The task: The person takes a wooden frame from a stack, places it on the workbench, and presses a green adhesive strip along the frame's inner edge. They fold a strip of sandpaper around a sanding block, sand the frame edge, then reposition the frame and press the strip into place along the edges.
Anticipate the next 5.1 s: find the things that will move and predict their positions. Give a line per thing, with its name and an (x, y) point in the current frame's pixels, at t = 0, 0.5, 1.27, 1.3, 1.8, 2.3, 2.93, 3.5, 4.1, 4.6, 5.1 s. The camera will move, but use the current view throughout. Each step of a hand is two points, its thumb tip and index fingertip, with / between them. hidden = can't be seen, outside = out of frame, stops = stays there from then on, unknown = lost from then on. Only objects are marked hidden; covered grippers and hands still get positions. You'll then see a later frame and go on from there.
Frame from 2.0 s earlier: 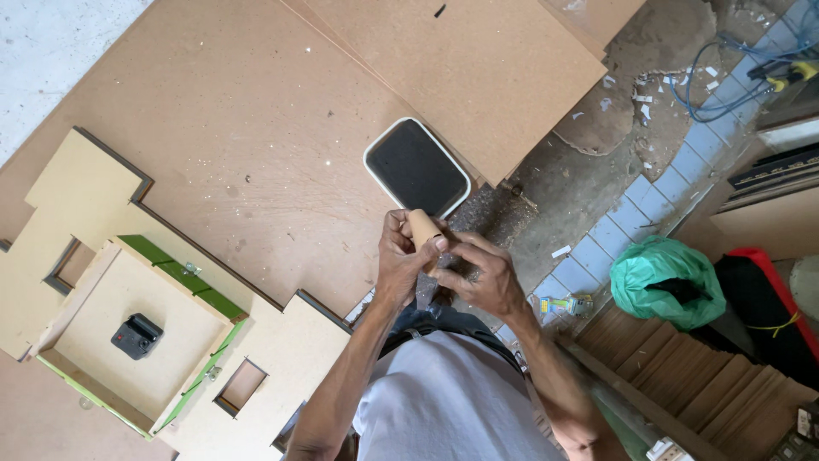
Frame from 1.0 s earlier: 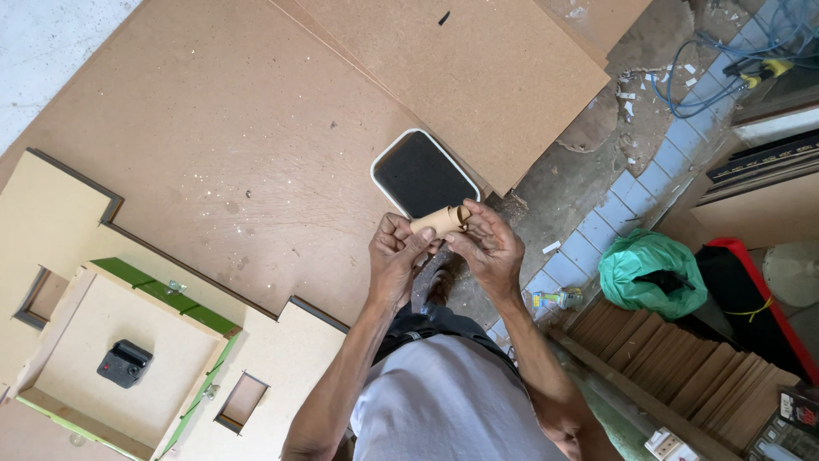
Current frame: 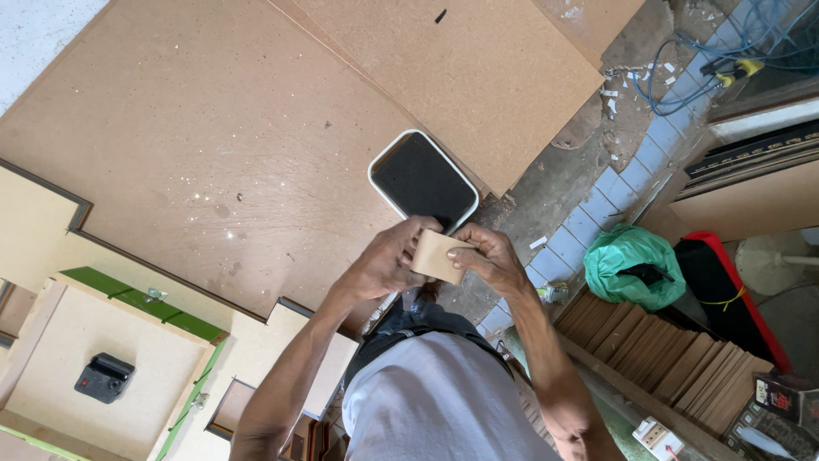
brown paper tape strip: (440, 256) (420, 183) (411, 170) (411, 169) (390, 134) (393, 150) (399, 155) (394, 142) (394, 144) (447, 199) (463, 212)
left hand: (430, 285)/(442, 227) (413, 204)/(427, 143) (407, 159)/(406, 146) (407, 157)/(405, 144) (388, 129)/(384, 114) (352, 105)/(343, 94) (449, 247)/(442, 176) (445, 232)/(423, 156) (444, 239)/(429, 159) (449, 234)/(429, 158) (445, 235)/(430, 147)
right hand: (453, 254)/(452, 249) (435, 204)/(441, 197) (403, 245)/(418, 187) (400, 252)/(416, 189) (379, 231)/(390, 160) (410, 259)/(427, 195) (448, 216)/(460, 193) (433, 206)/(452, 205) (434, 201)/(455, 202) (481, 248)/(488, 254) (499, 256)/(501, 258)

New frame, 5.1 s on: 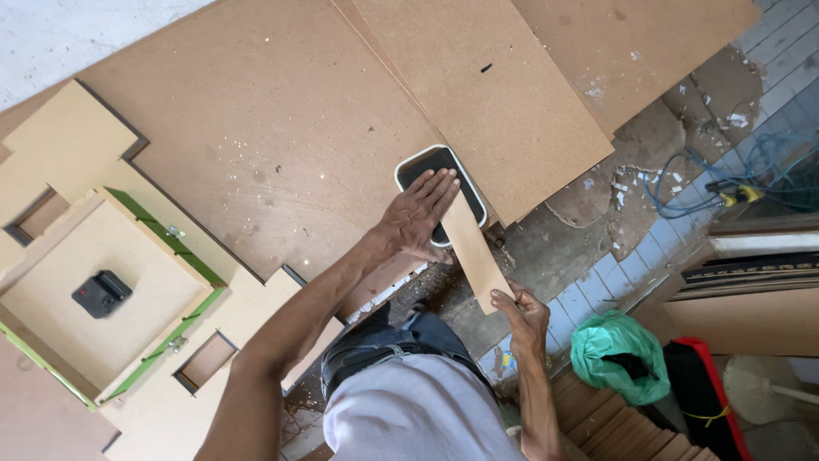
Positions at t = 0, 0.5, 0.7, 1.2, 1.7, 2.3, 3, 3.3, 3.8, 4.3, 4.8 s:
brown paper tape strip: (471, 246) (465, 264) (429, 266) outside outside outside outside (11, 447) outside outside outside
left hand: (449, 262)/(454, 180) (477, 192)/(452, 161) (465, 210)/(448, 169) (310, 381)/(299, 365) (157, 358)/(147, 362) (157, 358)/(144, 361) (161, 362)/(153, 367) (162, 364)/(156, 368) (156, 363)/(146, 368) (145, 355)/(141, 356) (193, 328)/(164, 314)
right hand: (496, 296)/(497, 299) (503, 267)/(504, 257) (492, 239)/(494, 230) (359, 343)/(359, 330) (277, 252)/(282, 242) (271, 253)/(277, 243) (267, 256)/(275, 248) (270, 254)/(279, 242) (256, 265)/(223, 226) (163, 342)/(135, 327) (219, 295)/(206, 284)

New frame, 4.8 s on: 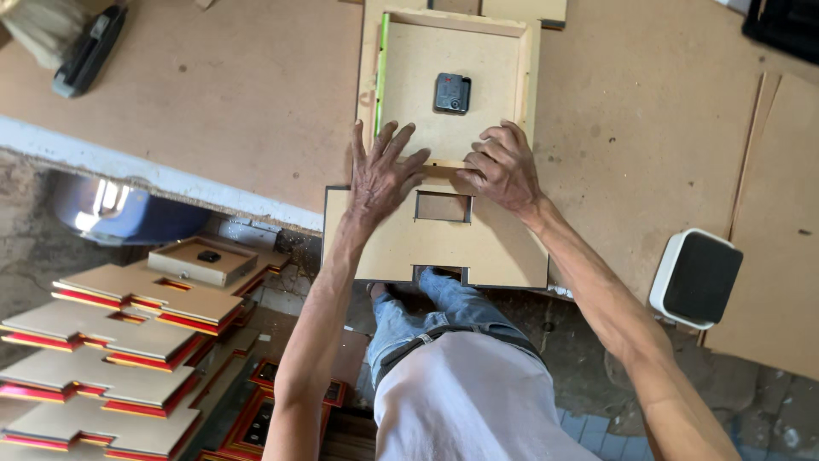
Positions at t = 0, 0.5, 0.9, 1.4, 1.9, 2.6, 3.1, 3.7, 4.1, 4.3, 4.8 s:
brown paper tape strip: (443, 175) (450, 172) (461, 170) stops
left hand: (421, 177)/(425, 149) (384, 175)/(387, 156) (428, 209)/(435, 182) (421, 212)/(404, 175) (469, 219)/(445, 181) (430, 212)/(422, 184) (377, 173)/(373, 143) (463, 199)/(470, 176) (474, 205)/(478, 186) (477, 205)/(477, 183) (471, 205)/(470, 174)
right hand: (462, 177)/(471, 163) (497, 167)/(498, 166) (456, 221)/(460, 190) (488, 228)/(493, 192) (483, 232)/(491, 198) (476, 241)/(487, 211) (505, 202)/(527, 182) (472, 233)/(478, 213) (475, 222)/(477, 207) (483, 213)/(488, 195) (501, 231)/(519, 207)

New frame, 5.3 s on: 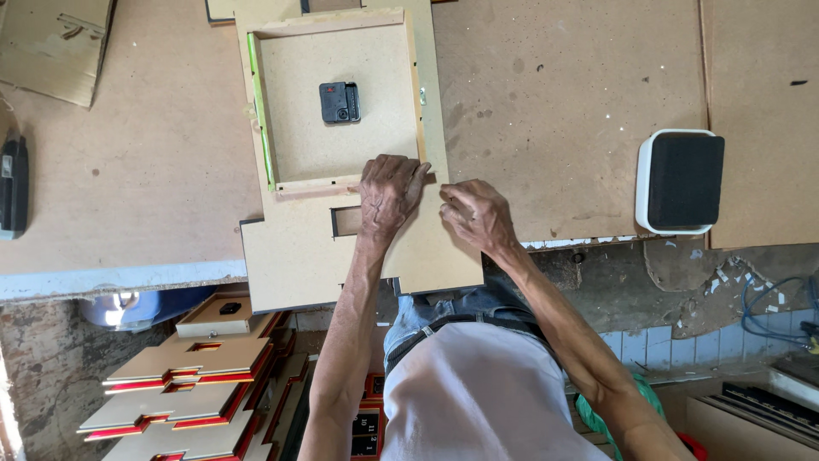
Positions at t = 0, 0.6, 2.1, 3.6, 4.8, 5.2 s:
wooden clock frame with green-edged box: (339, 102) (339, 102) (339, 102) (365, 109) (361, 120) (361, 120)
brown paper tape strip: (340, 191) (340, 191) (340, 191) (288, 168) (282, 134) (282, 134)
left hand: (427, 170)/(416, 164) (421, 176)/(418, 164) (431, 186)/(411, 173) (333, 108)/(285, 54) unknown
right hand: (445, 206)/(447, 191) (429, 181)/(438, 179) (460, 179)/(440, 158) (355, 284)/(346, 252) outside (223, 34)/outside

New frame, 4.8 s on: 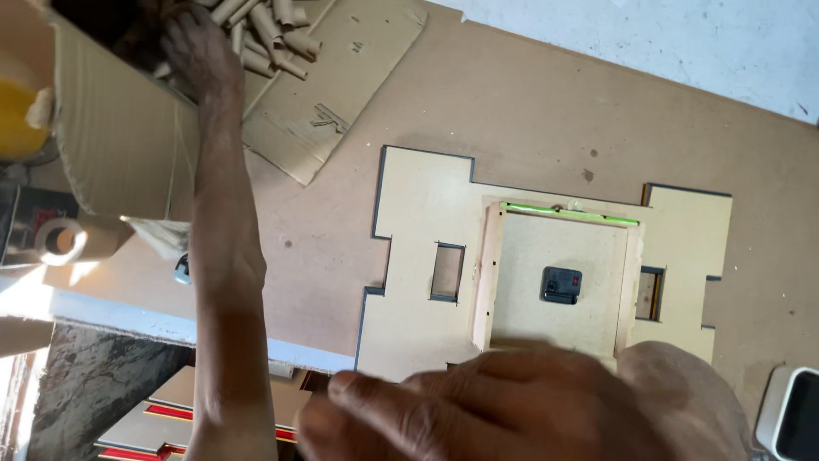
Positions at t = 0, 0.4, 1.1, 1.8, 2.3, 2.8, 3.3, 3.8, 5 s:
brown paper tape strip: hidden (450, 116) (642, 422) outside outside outside outside outside (772, 383)
right hand: (401, 448)/(359, 389) (548, 241)/(585, 167) (628, 441)/(650, 412) outside outside/(713, 442) outside outside outside (762, 431)/(757, 431)

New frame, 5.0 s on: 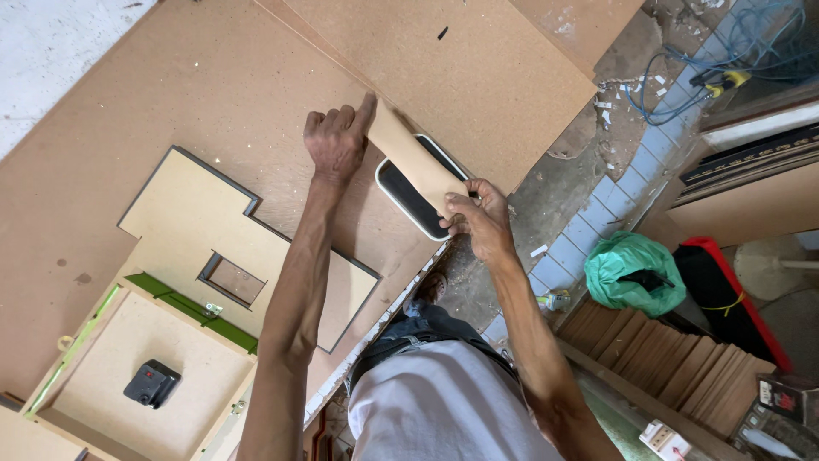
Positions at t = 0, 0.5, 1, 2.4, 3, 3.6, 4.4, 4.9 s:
brown paper tape strip: (416, 160) (411, 169) (400, 162) (406, 153) (406, 149) (457, 206) (484, 251) (496, 256)
left hand: (364, 108)/(370, 89) (384, 173)/(384, 140) (456, 242)/(455, 195) (460, 241)/(439, 167) (456, 233)/(444, 164) (444, 245)/(440, 175) (443, 232)/(457, 194) (449, 231)/(460, 196)
right hand: (450, 197)/(459, 192) (440, 210)/(461, 200) (487, 239)/(500, 225) (449, 213)/(467, 188) (448, 200)/(462, 202) (489, 251)/(494, 252) (524, 299)/(526, 302) (541, 303)/(543, 305)

